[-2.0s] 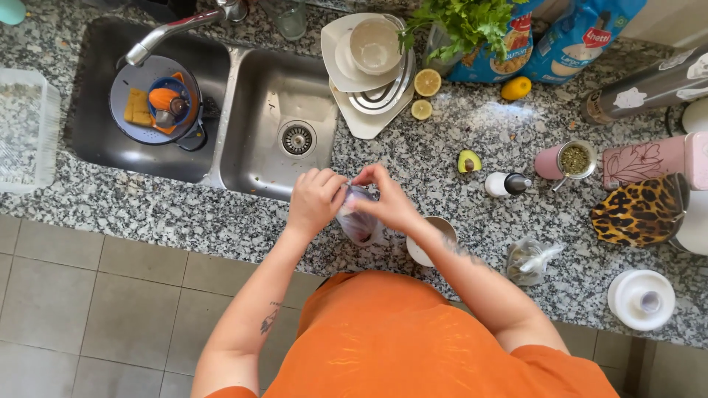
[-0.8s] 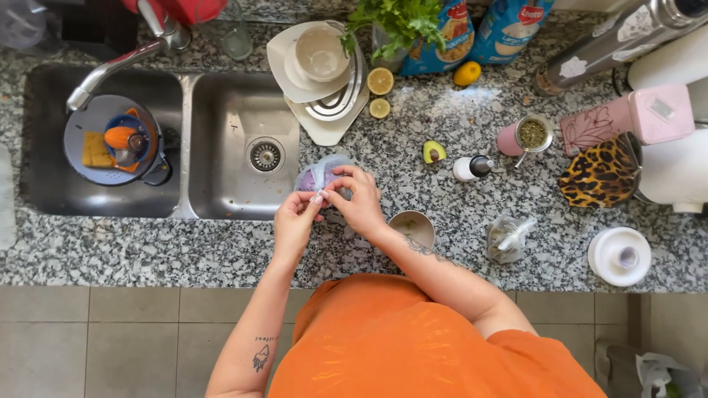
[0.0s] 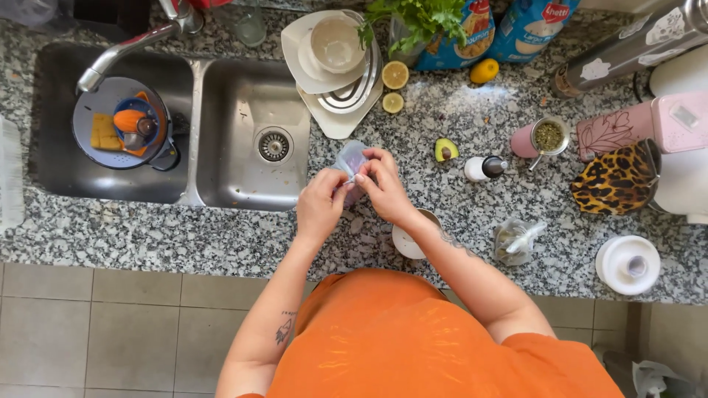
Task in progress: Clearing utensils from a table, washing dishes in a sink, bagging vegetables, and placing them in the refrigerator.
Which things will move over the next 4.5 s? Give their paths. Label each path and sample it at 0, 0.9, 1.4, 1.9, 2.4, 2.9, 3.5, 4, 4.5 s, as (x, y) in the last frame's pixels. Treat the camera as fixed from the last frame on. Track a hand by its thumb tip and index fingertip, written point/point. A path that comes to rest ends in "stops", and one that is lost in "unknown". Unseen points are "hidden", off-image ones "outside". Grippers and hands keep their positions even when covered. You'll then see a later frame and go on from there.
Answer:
plastic bag of red onion: (352, 168) (365, 175) (316, 189) (316, 185) (330, 180) (333, 199) (317, 213) (312, 229) (269, 352)
larger lemon half: (395, 75) (395, 75) (397, 69) (428, 84) (370, 134) (387, 163) (358, 205) (350, 217) (295, 310)
left hand: (352, 184)/(346, 182) (302, 165)/(319, 144) (283, 165)/(317, 147) (279, 162)/(318, 149) (297, 162)/(335, 163) (320, 168)/(355, 168) (329, 189)/(370, 198) (327, 201)/(360, 197) (268, 318)/(283, 292)
right hand: (358, 177)/(363, 179) (377, 177)/(381, 144) (387, 83)/(416, 63) (416, 96)/(433, 70) (359, 155)/(361, 107) (384, 189)/(378, 140) (376, 217)/(360, 168) (395, 253)/(391, 236) (361, 276)/(352, 266)

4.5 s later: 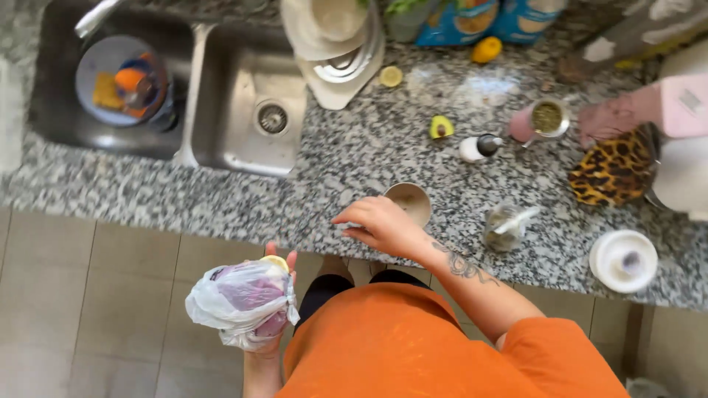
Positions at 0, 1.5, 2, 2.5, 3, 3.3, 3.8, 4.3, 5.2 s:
plastic bag of red onion: (243, 302) outside outside outside outside outside outside outside outside
larger lemon half: (274, 264) hidden outside hidden hidden hidden hidden hidden hidden
small knotted clear bag of green food: (507, 227) hidden outside outside outside outside outside outside outside
dark gray refrigerator door: hidden outside outside outside outside outside outside (16, 219) (119, 266)
left hand: (246, 269)/(264, 245) outside outside outside outside outside outside outside outside

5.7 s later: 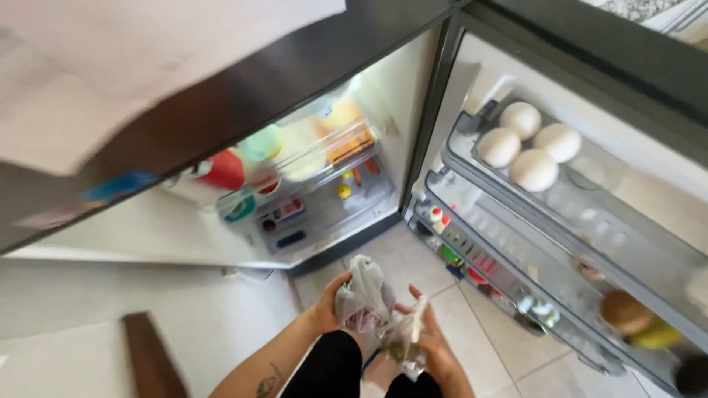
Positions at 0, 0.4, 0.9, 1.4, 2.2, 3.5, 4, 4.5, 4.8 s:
plastic bag of red onion: (364, 298) (358, 237) (328, 215) (314, 196) stops
larger lemon half: hidden hidden hidden (303, 220) hidden (331, 183) stops
small knotted clear bag of green food: (405, 343) (371, 262) (339, 232) (321, 222) (370, 227) (389, 245) (367, 194) (354, 179) (361, 175)
left hand: (351, 273)/(383, 287) (353, 220)/(362, 217) (313, 214)/(314, 209) (310, 223)/(306, 209) (339, 182)/(334, 176) (379, 246)/(391, 227) (347, 179)/(343, 174) (340, 195)/(362, 179) (362, 189)/(367, 178)
right hand: (403, 335)/(410, 289) (369, 251)/(378, 230) (338, 222)/(341, 205) (318, 217)/(323, 195) (379, 235)/(380, 220) (399, 252)/(401, 242) (373, 200)/(378, 187) (379, 241)/(383, 231) (409, 273)/(412, 269)

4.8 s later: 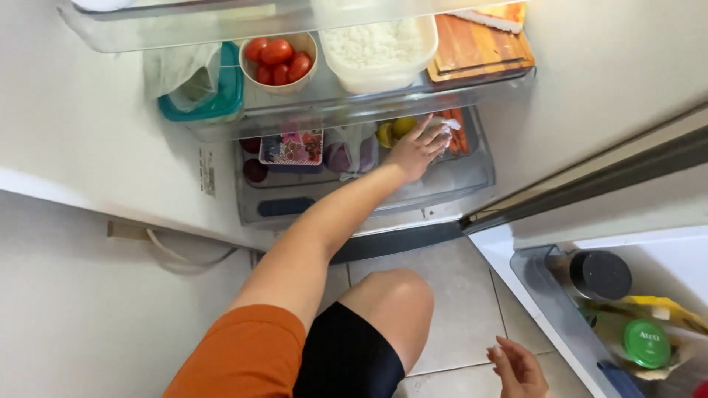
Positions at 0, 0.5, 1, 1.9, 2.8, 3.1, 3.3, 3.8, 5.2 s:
dark gray refrigerator door: (625, 293) (625, 293) (625, 293) (625, 293) outside (611, 302) (346, 224) (346, 224) hidden
left hand: (433, 162)/(448, 146) (449, 259)/(457, 251) outside unknown
right hand: (496, 348)/(499, 339) (469, 329)/(472, 313) outside outside unknown

